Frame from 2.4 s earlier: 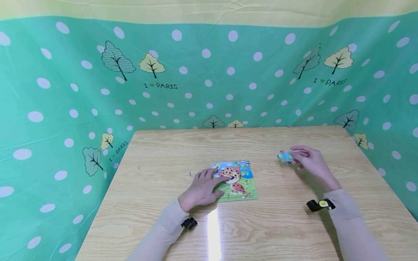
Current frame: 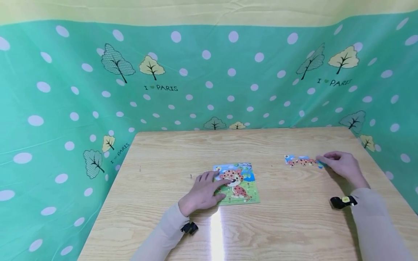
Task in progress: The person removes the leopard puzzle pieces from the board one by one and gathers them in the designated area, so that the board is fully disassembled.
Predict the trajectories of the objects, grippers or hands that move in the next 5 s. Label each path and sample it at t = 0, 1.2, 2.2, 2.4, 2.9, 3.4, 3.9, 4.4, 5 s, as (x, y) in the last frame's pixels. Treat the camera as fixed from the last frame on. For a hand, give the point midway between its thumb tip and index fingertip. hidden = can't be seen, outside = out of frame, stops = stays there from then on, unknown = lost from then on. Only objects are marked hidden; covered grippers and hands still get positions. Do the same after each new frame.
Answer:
right hand: (322, 157) (296, 156) (241, 177) (233, 180) (224, 183) (222, 184) (223, 185) (225, 181) (225, 182)

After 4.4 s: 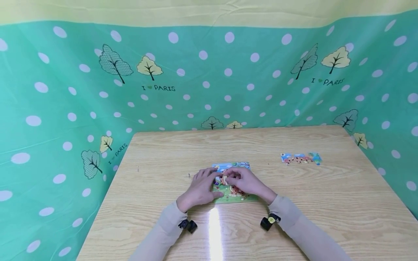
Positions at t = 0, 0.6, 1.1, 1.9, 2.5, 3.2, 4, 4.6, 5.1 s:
leopard cheek and grass edge puzzle piece: (221, 180) (221, 181) (221, 180) (228, 177) (244, 173) (260, 172) (278, 171) (286, 171) (289, 168)
right hand: (223, 179) (223, 180) (223, 180) (232, 174) (248, 170) (263, 168) (282, 167) (289, 165) (293, 164)

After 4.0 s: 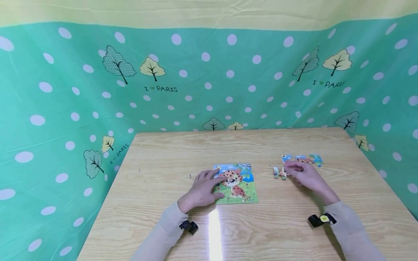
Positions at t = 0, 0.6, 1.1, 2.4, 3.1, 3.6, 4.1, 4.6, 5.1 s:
leopard cheek and grass edge puzzle piece: (280, 173) (287, 172) (290, 170) (288, 171) (293, 173) stops
right hand: (283, 168) (291, 166) (294, 165) (283, 166) (263, 171) (241, 175) (230, 179) (229, 182) (228, 183)

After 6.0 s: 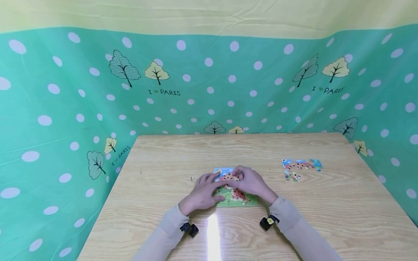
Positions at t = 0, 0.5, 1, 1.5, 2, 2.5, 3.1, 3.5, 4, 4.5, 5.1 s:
leopard face center puzzle piece: (233, 184) (233, 184) (235, 183) (238, 182) (245, 181) (252, 180) (265, 179) (277, 178) (291, 174) (304, 173) (306, 176)
right hand: (227, 181) (230, 177) (233, 176) (237, 174) (243, 172) (250, 171) (264, 169) (275, 167) (289, 164) (304, 162) (308, 166)

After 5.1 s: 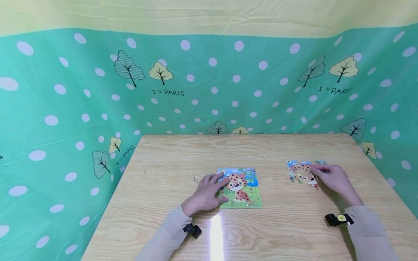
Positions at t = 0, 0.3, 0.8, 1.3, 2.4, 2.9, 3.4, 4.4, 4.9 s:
right hand: (314, 168) (315, 167) (307, 167) (293, 168) (266, 173) (254, 177) (246, 181) (246, 192) (244, 190)

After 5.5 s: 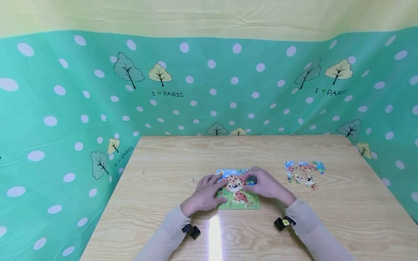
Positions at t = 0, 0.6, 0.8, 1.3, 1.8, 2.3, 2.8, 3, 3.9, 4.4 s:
green and blue edge puzzle piece: (251, 183) (250, 185) (250, 184) (253, 184) (260, 181) (275, 178) (290, 177) (296, 176) (320, 178) (328, 181)
right hand: (241, 188) (242, 184) (243, 184) (247, 179) (256, 176) (272, 172) (287, 170) (293, 170) (322, 170) (329, 174)

